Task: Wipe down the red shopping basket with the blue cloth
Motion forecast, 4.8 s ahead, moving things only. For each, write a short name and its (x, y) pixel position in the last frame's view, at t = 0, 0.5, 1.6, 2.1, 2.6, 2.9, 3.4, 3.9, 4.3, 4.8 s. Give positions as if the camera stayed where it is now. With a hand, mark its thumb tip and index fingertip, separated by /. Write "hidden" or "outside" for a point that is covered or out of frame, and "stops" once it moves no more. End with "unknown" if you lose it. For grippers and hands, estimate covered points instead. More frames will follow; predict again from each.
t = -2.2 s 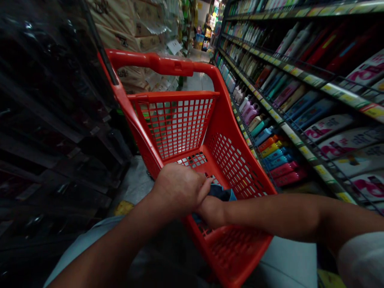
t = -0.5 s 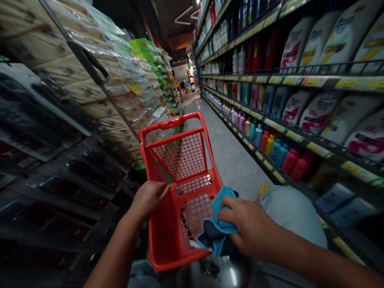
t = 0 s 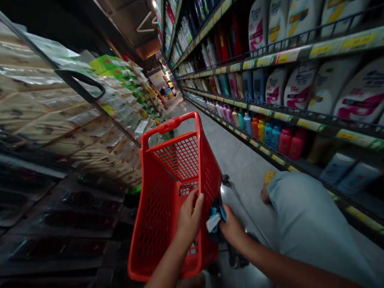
red plastic shopping basket cart: (177, 192) (183, 185) (176, 175) (176, 176) (176, 176) (180, 174) (183, 171) (185, 166) (183, 168) (179, 169)
blue cleaning cloth: (216, 220) (219, 212) (211, 162) (211, 168) (212, 190) (215, 175) (219, 167) (227, 165) (230, 197) (235, 140)
left hand: (202, 194)/(202, 188) (203, 189)/(204, 189) (199, 173)/(199, 168) (198, 169)/(199, 166) (200, 169)/(201, 167) (204, 172)/(205, 167) (203, 179)/(206, 171) (208, 164)/(207, 160) (205, 153)/(201, 161) (208, 162)/(201, 170)
right hand: (217, 214)/(213, 201) (215, 197)/(214, 188) (205, 159)/(201, 153) (209, 172)/(206, 167) (214, 199)/(209, 191) (211, 169)/(208, 163) (219, 154)/(218, 149) (227, 152)/(227, 148) (231, 176)/(228, 175) (231, 137)/(231, 129)

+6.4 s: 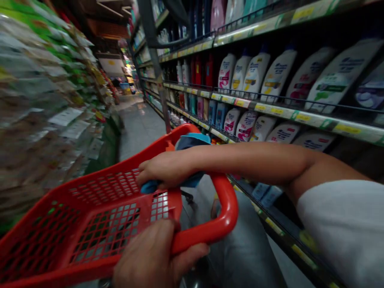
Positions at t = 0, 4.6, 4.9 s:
red plastic shopping basket cart: hidden (66, 266) (53, 261)
blue cleaning cloth: (183, 152) (150, 269) (132, 268)
right hand: (160, 183)/(146, 186) (150, 267)/(150, 245) (141, 247)/(137, 235)

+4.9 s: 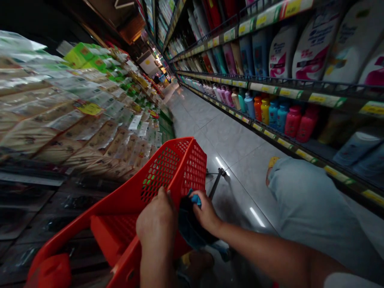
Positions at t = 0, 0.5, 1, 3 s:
red plastic shopping basket cart: (141, 212) (138, 209) (143, 204) (169, 186)
blue cleaning cloth: (192, 216) (184, 193) (201, 211) hidden
left hand: (167, 195)/(164, 197) (165, 200)/(164, 210) (167, 196)/(167, 207) (237, 203)/(232, 210)
right hand: (195, 204)/(190, 196) (185, 190)/(184, 181) (204, 210)/(203, 198) unknown

